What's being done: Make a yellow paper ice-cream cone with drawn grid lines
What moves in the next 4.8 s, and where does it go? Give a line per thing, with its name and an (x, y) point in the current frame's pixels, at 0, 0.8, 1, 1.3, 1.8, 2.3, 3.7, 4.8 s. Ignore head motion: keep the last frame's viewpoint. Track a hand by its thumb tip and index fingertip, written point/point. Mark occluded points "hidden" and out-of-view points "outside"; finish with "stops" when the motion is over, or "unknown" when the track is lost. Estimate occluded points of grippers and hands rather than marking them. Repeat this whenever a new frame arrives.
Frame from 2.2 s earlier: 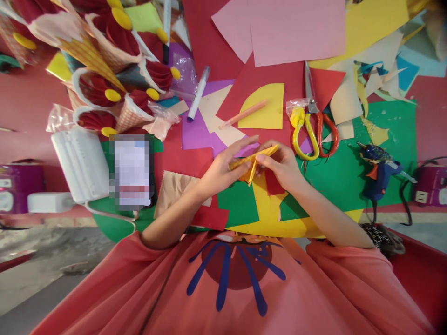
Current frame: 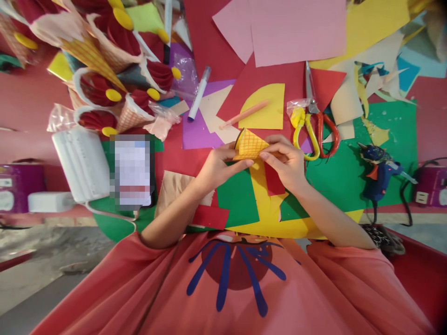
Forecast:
yellow grid-lined paper cone: (250, 145) (244, 143) (243, 144) (241, 145) (239, 145) (237, 144) (239, 141) (238, 139)
left hand: (256, 162)/(254, 161) (241, 142)/(235, 154) (242, 143)/(239, 150) (241, 143)/(239, 149) (235, 139)/(236, 146) (228, 137)/(224, 149) (241, 146)/(241, 146) (236, 143)/(234, 146)
right hand: (259, 152)/(258, 156) (259, 157)/(258, 142) (259, 158)/(255, 147) (258, 161)/(252, 155) (260, 157)/(254, 149) (259, 156)/(253, 151) (265, 152)/(265, 152) (264, 148)/(264, 147)

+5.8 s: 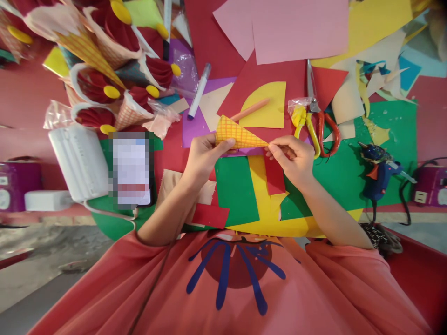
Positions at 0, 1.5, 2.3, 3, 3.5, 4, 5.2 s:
yellow grid-lined paper cone: (237, 135) (240, 139) (239, 135) (242, 139) (244, 137) (246, 140) (243, 135)
left hand: (236, 140)/(235, 140) (240, 140)/(236, 148) (236, 138)/(228, 153) (238, 140)/(229, 156) (239, 141)/(236, 151) (248, 145)/(243, 153) (232, 134)/(226, 140)
right hand: (270, 146)/(267, 150) (266, 156)/(267, 155) (268, 151)/(266, 145) (267, 153)/(267, 154) (268, 150)/(271, 143) (260, 152)/(264, 144) (271, 143)/(265, 139)

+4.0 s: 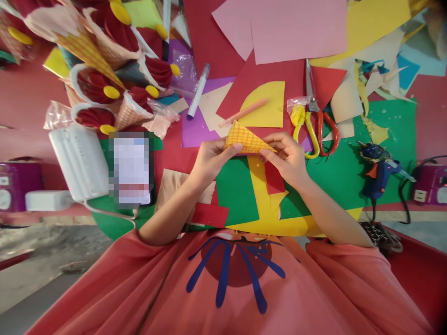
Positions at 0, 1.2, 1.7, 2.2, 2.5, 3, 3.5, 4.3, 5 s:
yellow grid-lined paper cone: (245, 140) (242, 135) (242, 132) (247, 134) (251, 144) (249, 156) (244, 148) (242, 148) (235, 145)
blue hot glue gun: (380, 168) (380, 168) (380, 168) (380, 168) (380, 168) (380, 168) (380, 168) (374, 154) (305, 144)
left hand: (247, 144)/(242, 152) (231, 133)/(225, 140) (230, 132)/(224, 138) (237, 135)/(228, 144) (231, 136)/(226, 131) (235, 158)/(257, 141) (227, 149)/(248, 131) (225, 145)/(246, 132) (226, 140)/(242, 127)
right hand: (259, 151)/(263, 143) (270, 142)/(264, 138) (272, 139)/(268, 131) (272, 143)/(268, 132) (274, 139)/(269, 135) (274, 142)/(268, 130) unknown

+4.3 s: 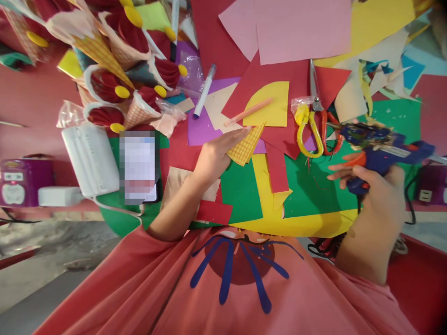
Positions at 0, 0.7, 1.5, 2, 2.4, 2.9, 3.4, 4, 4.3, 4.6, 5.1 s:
blue hot glue gun: (379, 153) (310, 142) (309, 141) (306, 142) (303, 144) (301, 146) (297, 149) (293, 151) (292, 153) (290, 154) (305, 148)
right hand: (349, 167)/(345, 166) (290, 148)/(291, 158) (287, 148)/(291, 158) (286, 150)/(291, 159) (285, 152)/(290, 163) (282, 154)/(288, 162) (279, 158)/(285, 166) (277, 161)/(284, 168) (276, 162)/(284, 169) (275, 163)/(282, 170) (287, 159)/(282, 164)

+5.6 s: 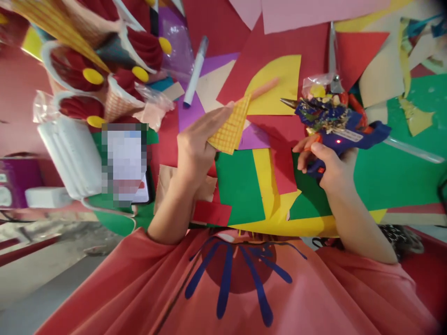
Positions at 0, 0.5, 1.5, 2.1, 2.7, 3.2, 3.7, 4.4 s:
yellow grid-lined paper cone: (232, 128) (235, 128) (237, 128) stops
blue hot glue gun: (337, 130) (326, 139) (328, 139) (311, 141) (300, 147) (298, 150) (295, 153) (293, 157)
right hand: (307, 142)/(305, 150) (299, 150)/(292, 160) (301, 146)/(298, 155) (291, 155)/(289, 166) (282, 158)/(286, 167) (281, 160)/(286, 170) (278, 163)/(286, 170) (277, 168)/(285, 172)

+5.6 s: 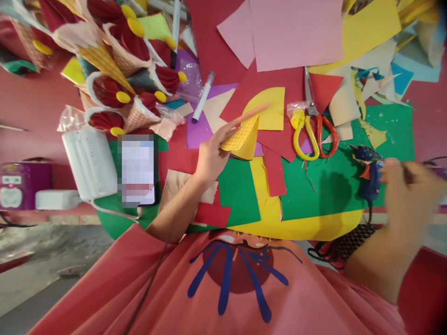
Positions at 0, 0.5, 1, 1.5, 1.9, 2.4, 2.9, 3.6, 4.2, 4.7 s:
yellow grid-lined paper cone: (244, 138) (250, 135) (255, 149) (246, 139) (248, 139) (249, 162) (252, 177) stops
left hand: (230, 143)/(237, 123) (243, 144)/(247, 126) (247, 145)/(257, 135) (245, 144)/(236, 127) (248, 152)/(235, 127) (243, 152)/(249, 135) (240, 156)/(235, 161) (249, 156)/(239, 163) (263, 163)/(243, 168) (265, 161)/(244, 167)
right hand: (376, 164)/(372, 175) (260, 151)/(263, 155) (270, 154)/(276, 158) (277, 141)/(274, 144) (262, 148)/(263, 151) (270, 150)/(272, 150) (270, 156)/(269, 162) (265, 157)/(267, 165) (258, 158)/(264, 166) (257, 158)/(265, 166)

